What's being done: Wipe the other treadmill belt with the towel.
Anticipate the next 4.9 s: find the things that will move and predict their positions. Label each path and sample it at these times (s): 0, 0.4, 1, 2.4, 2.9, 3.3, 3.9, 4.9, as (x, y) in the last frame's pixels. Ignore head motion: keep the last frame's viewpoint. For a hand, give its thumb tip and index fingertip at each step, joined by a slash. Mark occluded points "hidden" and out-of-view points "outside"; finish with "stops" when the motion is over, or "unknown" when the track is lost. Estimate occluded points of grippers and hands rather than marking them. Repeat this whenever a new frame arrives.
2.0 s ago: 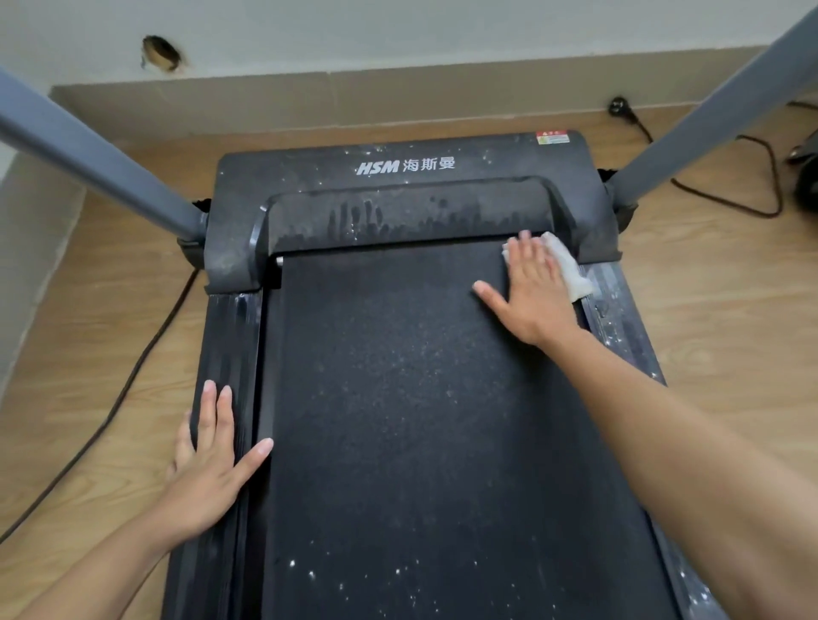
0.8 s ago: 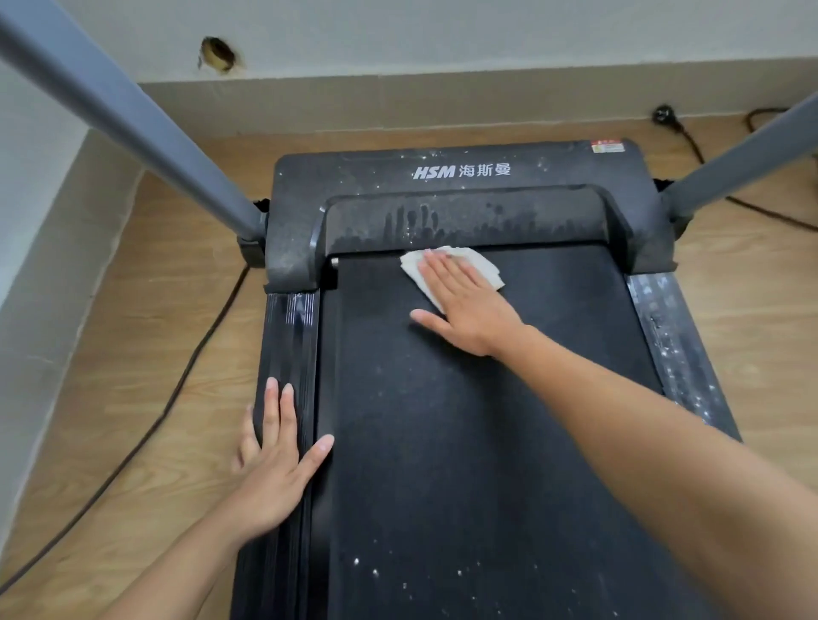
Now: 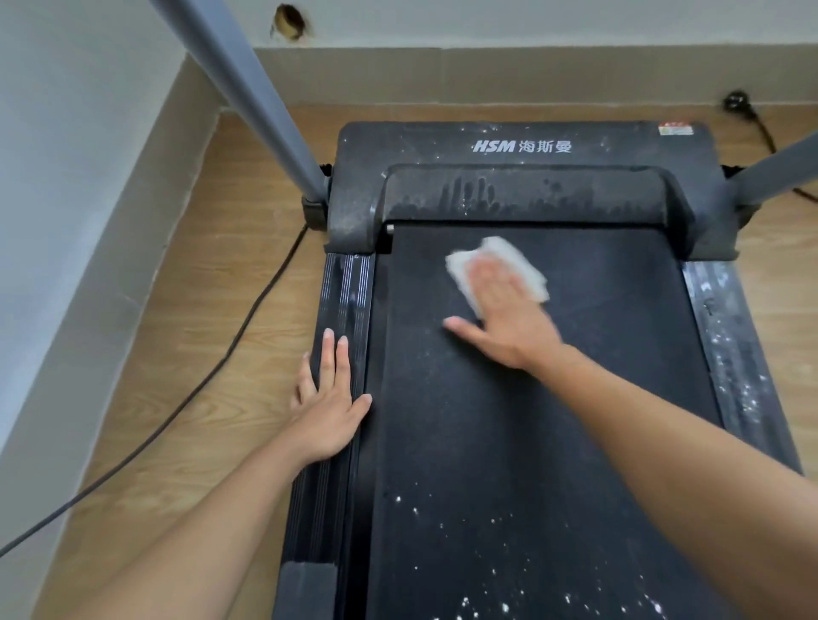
white towel: (497, 272) (598, 301) (677, 335) (451, 346) (630, 365) (434, 368) (585, 359) (538, 392)
left hand: (366, 393)/(340, 339) (369, 403)/(342, 341) (376, 404)/(345, 340) (353, 399)/(344, 338) (351, 394)/(344, 336) (354, 368)/(342, 335) (363, 371)/(340, 332) (354, 367)/(339, 330)
right hand: (451, 319)/(475, 264) (506, 309)/(576, 282) (612, 341)/(667, 311) (409, 404)/(428, 339) (520, 370)/(601, 341) (411, 451)/(412, 367) (488, 386)/(560, 335) (438, 437)/(510, 371)

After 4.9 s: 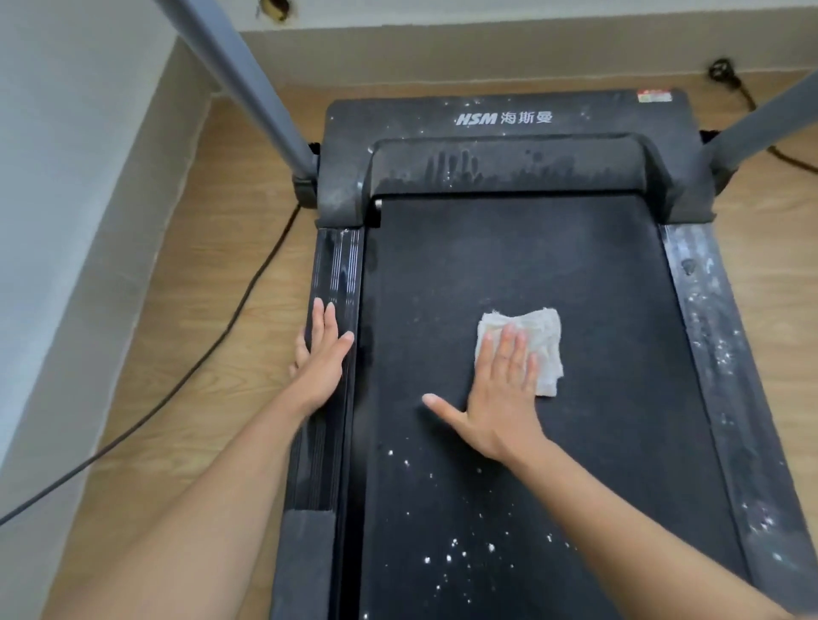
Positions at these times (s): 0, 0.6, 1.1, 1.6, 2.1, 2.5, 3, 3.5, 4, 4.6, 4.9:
white towel: (521, 349) (674, 368) (400, 395) (676, 397) (672, 387) (622, 410) (596, 434) (559, 423) (580, 460) (565, 446) (598, 433)
left hand: (348, 331)/(333, 298) (360, 334)/(330, 306) (349, 324)/(334, 304) (452, 383)/(449, 342) (521, 404)/(531, 380) (635, 452)/(609, 449) (615, 422)/(590, 438) (555, 372)/(538, 378) (554, 434)/(531, 421) (565, 358)/(551, 346) (537, 352)/(558, 420)
right hand: (428, 393)/(496, 332) (609, 386)/(661, 346) (370, 487)/(379, 402) (622, 429)/(651, 380) (673, 415)/(673, 426) (653, 393)/(635, 394) (622, 406)/(615, 370) (612, 395)/(598, 363) (550, 425)/(554, 428) (553, 438)/(552, 445) (624, 400)/(577, 385)

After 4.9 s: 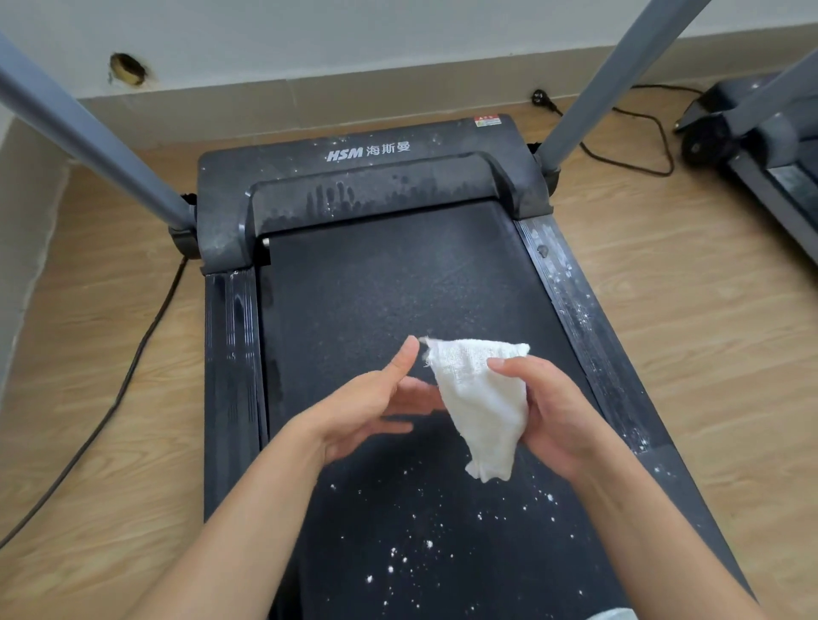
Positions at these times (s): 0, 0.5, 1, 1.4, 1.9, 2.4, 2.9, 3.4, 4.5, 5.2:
white towel: (479, 399) (457, 387) (468, 364) (462, 355) (441, 372) (342, 371) (370, 410) (366, 374) (340, 372) (314, 363)
left hand: (415, 341)/(452, 399) (425, 360)/(413, 373) (439, 355)/(432, 344) (432, 305)/(420, 332) (414, 309)/(416, 336) (309, 327)/(309, 346) (255, 430)/(230, 390) (252, 429)/(228, 389) (253, 428)/(228, 390) (238, 429)/(228, 391)
right hand: (490, 362)/(458, 363) (486, 362)/(470, 371) (508, 345)/(505, 341) (498, 347)/(510, 326) (460, 322)/(390, 353) (356, 348)/(337, 365) (364, 347)/(346, 369) (377, 347)/(358, 374) (315, 378)/(324, 341) (280, 370)/(294, 331)

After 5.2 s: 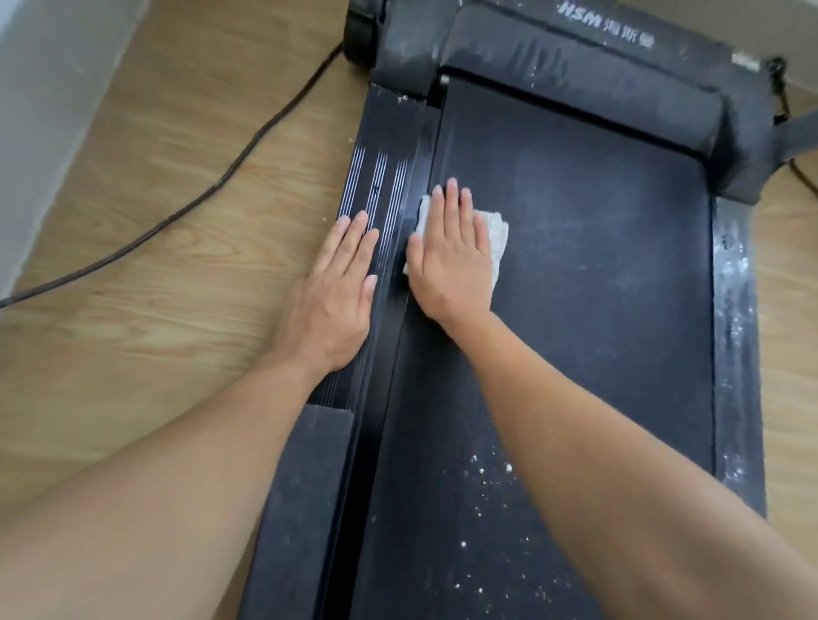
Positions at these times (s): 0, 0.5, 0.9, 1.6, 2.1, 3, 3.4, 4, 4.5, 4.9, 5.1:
white towel: (458, 243) (457, 346) (420, 555) (514, 490) (531, 604) (624, 310) (671, 551) (676, 445) (673, 326) (647, 516) (676, 361)
left hand: (368, 272)/(368, 227) (366, 274)/(368, 229) (372, 274)/(368, 227) (431, 322)/(374, 225) (430, 357)/(378, 221) (417, 359)/(375, 221) (421, 366)/(373, 220) (418, 365)/(378, 224) (416, 361)/(376, 221) (413, 360)/(373, 221) (421, 362)/(378, 221)
right hand: (424, 233)/(447, 198) (414, 338)/(440, 295) (364, 573)/(386, 501) (467, 476)/(495, 426) (486, 582)/(509, 526) (565, 294)/(611, 265) (613, 597)/(625, 513) (599, 444)/(641, 393) (606, 312)/(647, 276) (563, 530)/(594, 458) (606, 340)/(645, 302)

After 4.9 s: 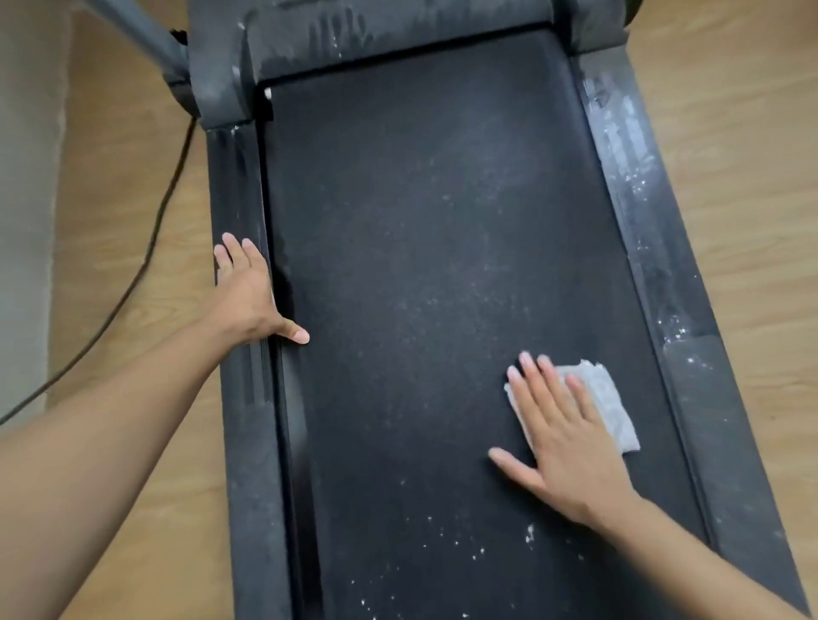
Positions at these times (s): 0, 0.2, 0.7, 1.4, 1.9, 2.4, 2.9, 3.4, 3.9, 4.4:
white towel: (575, 408) (567, 246) (625, 423) (616, 348) (638, 444) (612, 460) (597, 78) (548, 217) (503, 228) (386, 259)
left hand: (316, 341)/(238, 241) (318, 341)/(239, 240) (317, 341)/(237, 240) (318, 341)/(240, 239) (317, 343)/(240, 241) (319, 340)/(238, 237) (314, 341)/(235, 251) (305, 328)/(236, 277) (267, 405)/(240, 282) (270, 408)/(240, 282)
right hand: (494, 445)/(515, 370) (480, 256)/(524, 201) (537, 443)/(565, 377) (531, 364)/(564, 301) (568, 451)/(586, 390) (606, 428)/(622, 429) (616, 132)/(588, 117) (500, 246)/(521, 203) (421, 246)/(492, 195) (354, 306)/(361, 247)

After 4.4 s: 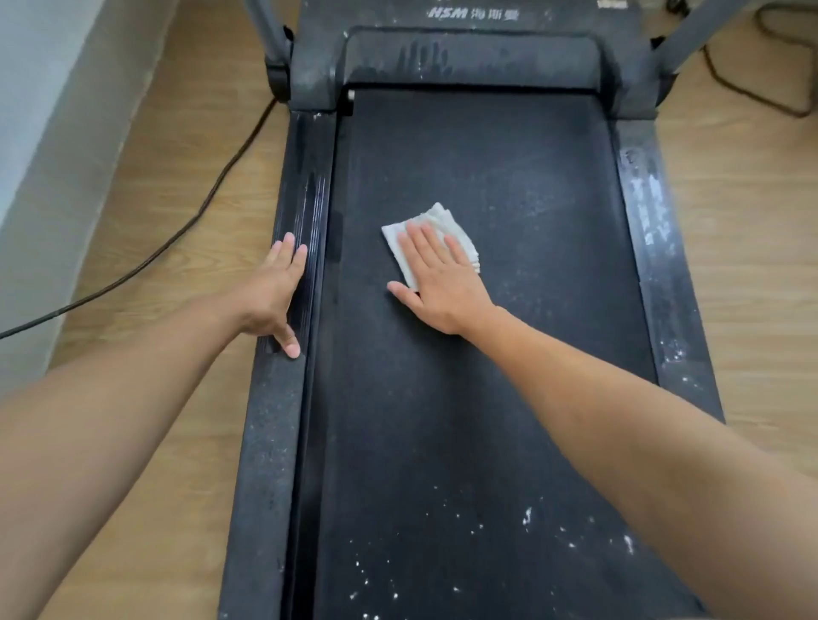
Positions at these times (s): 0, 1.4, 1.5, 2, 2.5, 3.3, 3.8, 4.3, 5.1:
white towel: (431, 245) (492, 299) (412, 297) (613, 331) (378, 325) (511, 347) (445, 355) (554, 371) (639, 405)
left hand: (299, 360)/(295, 241) (292, 359)/(295, 257) (294, 358)/(294, 256) (302, 365)/(301, 272) (293, 388)/(296, 269) (290, 428)/(296, 291) (306, 435)/(306, 306) (307, 443)/(299, 307) (293, 437)/(298, 304)
right hand: (395, 281)/(409, 233) (418, 317)/(476, 278) (347, 339)/(392, 283) (558, 336)/(595, 300) (303, 396)/(353, 318) (419, 374)/(488, 322) (400, 424)/(410, 352) (459, 397)/(526, 345) (565, 424)/(621, 377)

